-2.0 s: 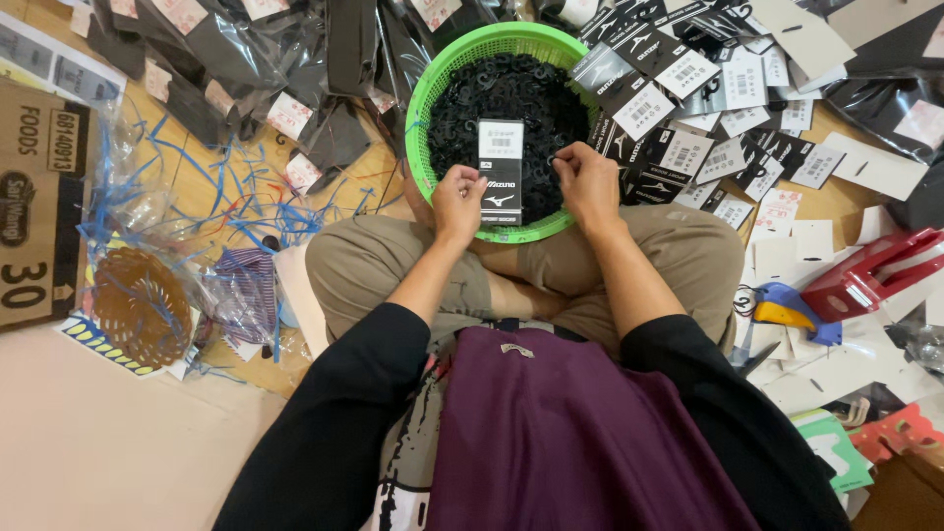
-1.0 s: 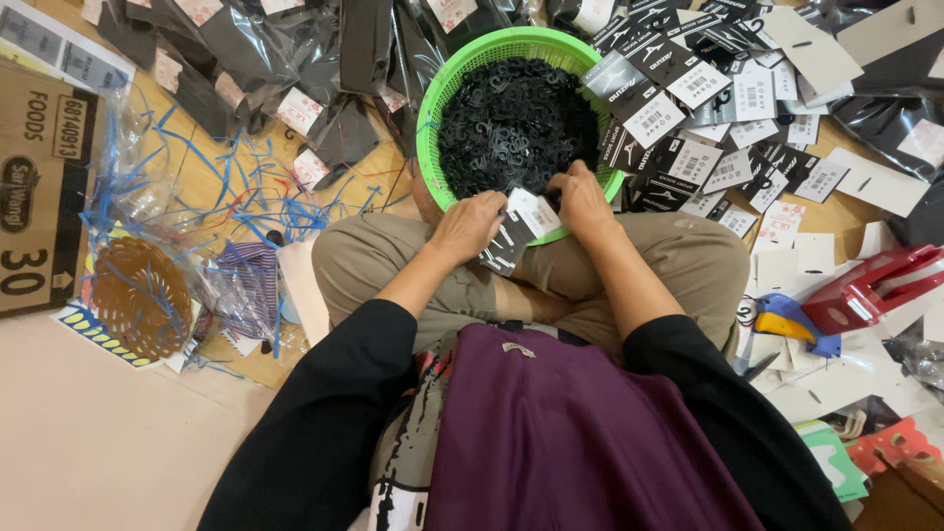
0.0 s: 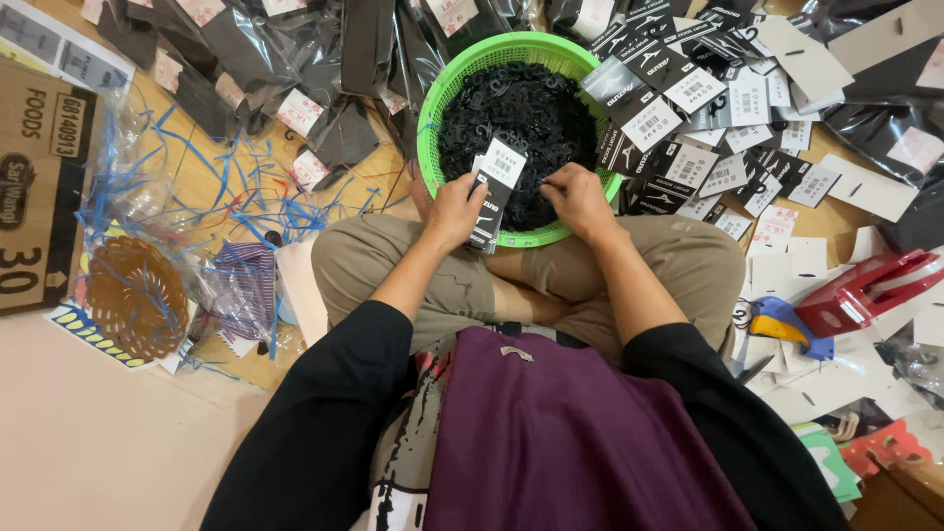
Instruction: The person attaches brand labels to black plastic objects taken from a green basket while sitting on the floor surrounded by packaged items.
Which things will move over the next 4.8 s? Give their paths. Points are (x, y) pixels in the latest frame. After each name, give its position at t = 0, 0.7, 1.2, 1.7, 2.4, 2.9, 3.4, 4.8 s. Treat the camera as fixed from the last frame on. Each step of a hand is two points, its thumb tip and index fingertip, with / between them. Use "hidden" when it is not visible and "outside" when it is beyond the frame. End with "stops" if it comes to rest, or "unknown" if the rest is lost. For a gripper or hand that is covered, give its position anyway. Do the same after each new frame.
black and white Mizuno label card: (493, 192) (521, 186) (523, 192) (727, 96) (727, 96) (727, 96) hidden hidden
black and white Mizuno label card: hidden (487, 178) (489, 179) (497, 203) (497, 201) (528, 190) (724, 89) (765, 112)
black and white Mizuno label card: hidden hidden hidden hidden hidden (496, 177) (495, 203) (528, 195)
left hand: (486, 184)/(479, 191) (509, 184)/(507, 200) (518, 187)/(523, 187) (488, 216)/(478, 179) (492, 184)/(477, 188) (519, 192)/(520, 193) (502, 210)/(477, 186) (523, 207)/(529, 197)
right hand: (543, 189)/(541, 183) (534, 183)/(535, 158) (528, 195)/(535, 186) (537, 208)/(534, 194) (547, 181)/(548, 177) (526, 188)/(530, 180) (601, 127)/(606, 134) (523, 198)/(528, 189)

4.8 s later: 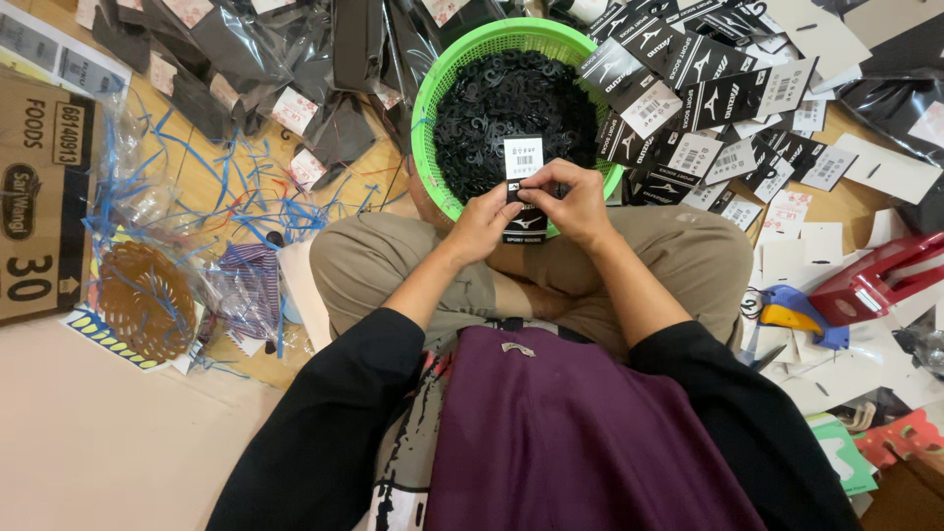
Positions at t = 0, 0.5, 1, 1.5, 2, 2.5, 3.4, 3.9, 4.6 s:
black and white Mizuno label card: (524, 190) (595, 133) (697, 90) stops
stack of Mizuno label cards: hidden hidden hidden outside outside (656, 211) (510, 172) (519, 178) (538, 162)
black and white Mizuno label card: hidden hidden hidden hidden hidden hidden (496, 183) (512, 181) (616, 120)
left hand: (520, 203)/(526, 192) (538, 183)/(555, 170) (524, 221)/(533, 212) (529, 222)/(538, 216) (527, 223)/(536, 218) (565, 233)/(591, 189) (489, 179)/(485, 164) (505, 168)/(499, 178) (535, 136)/(549, 142)
right hand: (519, 193)/(524, 185) (590, 143)/(586, 149) (810, 176)/(843, 153) outside outside (619, 212)/(684, 173) (563, 161)/(565, 150) (543, 177)/(538, 164) (614, 135)/(611, 139)

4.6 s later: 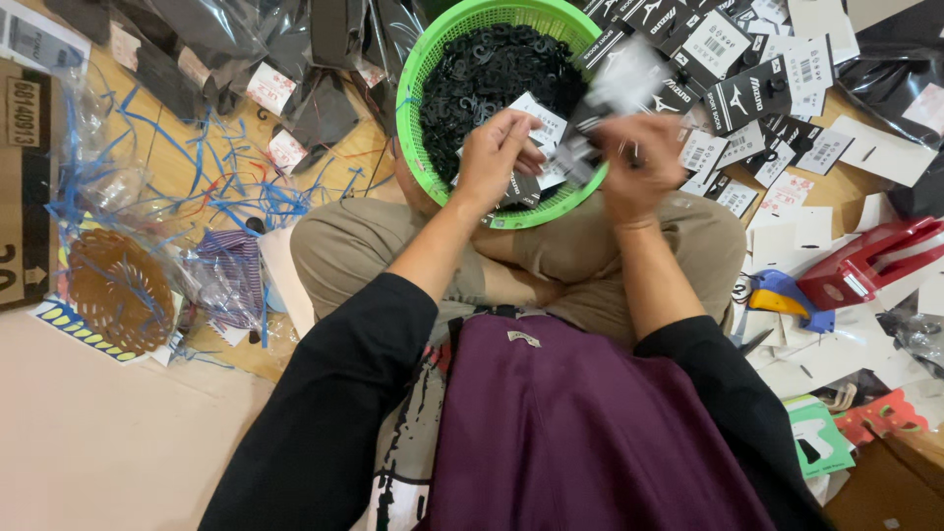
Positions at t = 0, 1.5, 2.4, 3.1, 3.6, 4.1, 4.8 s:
stack of Mizuno label cards: (528, 148) (501, 155) (490, 146) (489, 151) (508, 158) (498, 154) (498, 154)
black and white Mizuno label card: (609, 103) (762, 111) stops
black and white Mizuno label card: hidden (533, 145) (534, 167) (675, 101) stops
black and white Mizuno label card: hidden hidden hidden (526, 135) (521, 148) (543, 160) (549, 145)
left hand: (525, 120)/(539, 127) (491, 164)/(493, 156) (521, 182)/(530, 155) (517, 165)/(500, 136) (500, 148)/(496, 152) (535, 162)/(538, 147) (540, 139)/(554, 142)
right hand: (608, 120)/(605, 125) (549, 183)/(553, 170) (532, 166)/(541, 157) (555, 173)/(552, 164) (562, 153)/(556, 141) (541, 158)/(546, 147) (556, 145)/(567, 133)

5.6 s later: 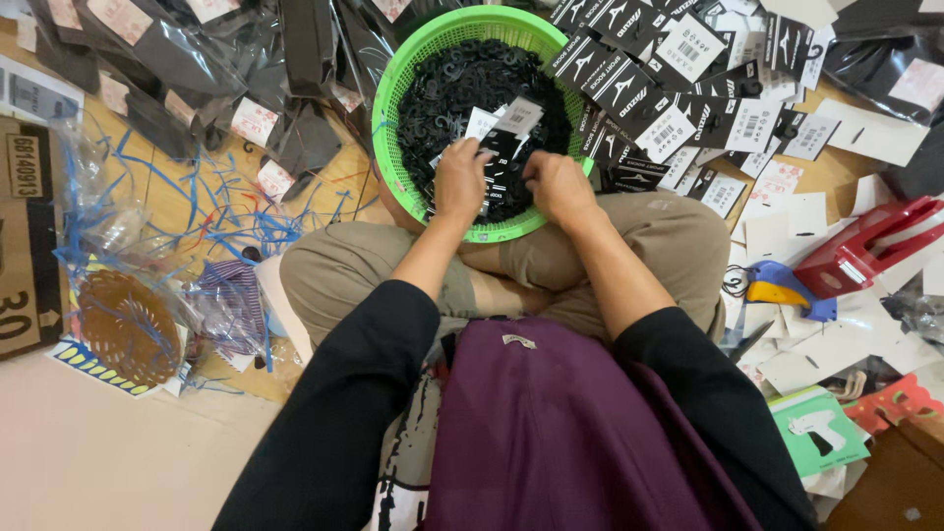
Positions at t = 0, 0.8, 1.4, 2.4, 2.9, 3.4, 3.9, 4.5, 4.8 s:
stack of Mizuno label cards: (479, 165) (463, 166) (469, 165) (459, 164) (459, 164) (479, 165) (478, 158) (470, 165) (464, 161)
black and white Mizuno label card: (504, 148) (521, 164) (663, 89) (663, 89) (663, 89) (663, 89) hidden hidden hidden
black and white Mizuno label card: hidden hidden (511, 161) (506, 169) (505, 170) (607, 113) (710, 90) stops
black and white Mizuno label card: hidden hidden hidden hidden hidden hidden (475, 145) (509, 162) (518, 158)
left hand: (488, 151)/(484, 157) (519, 173)/(528, 149) (515, 200)/(487, 156) (497, 168)/(498, 168) (496, 163)/(500, 170) (513, 143)/(514, 136) (479, 173)/(473, 174) (498, 164)/(502, 168) (506, 161)/(512, 162)
right hand: (530, 185)/(529, 178) (513, 162)/(520, 150) (547, 160)/(542, 163) (517, 167)/(510, 149) (514, 165)/(519, 159) (597, 115)/(614, 102) (533, 186)/(533, 178) (526, 169)/(520, 159) (526, 160)/(529, 151)

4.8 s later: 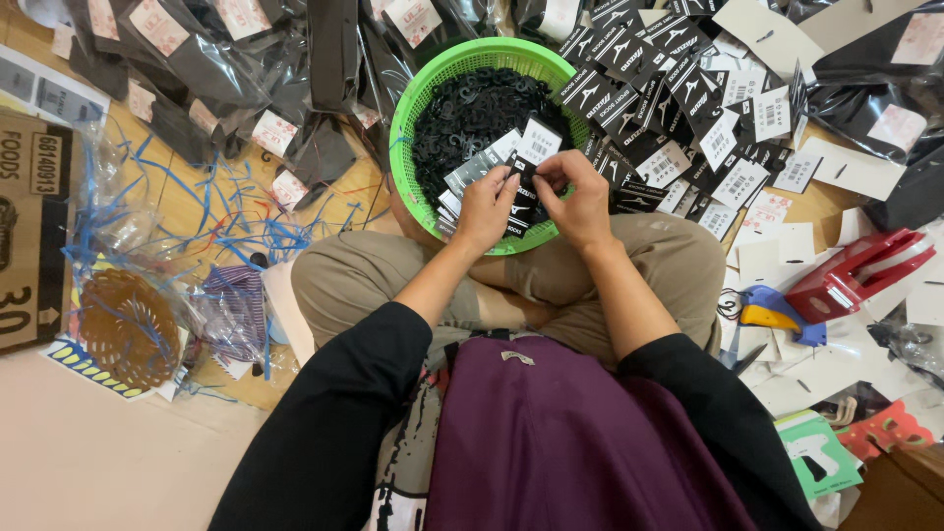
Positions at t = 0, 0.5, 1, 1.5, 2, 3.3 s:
black and white Mizuno label card: (525, 177) (531, 172) (535, 185) (649, 139) (649, 139) hidden
black and white Mizuno label card: hidden hidden hidden (519, 167) (504, 184) (665, 134)
left hand: (515, 178)/(520, 180) (516, 176)/(526, 172) (522, 186)/(531, 178) (518, 209)/(503, 171) (490, 187)/(484, 187) (502, 226)/(487, 183)
right hand: (534, 177)/(538, 169) (528, 178)/(526, 168) (534, 179)/(544, 175) (540, 186)/(538, 182) (531, 191)/(534, 180) (543, 209)/(540, 203)

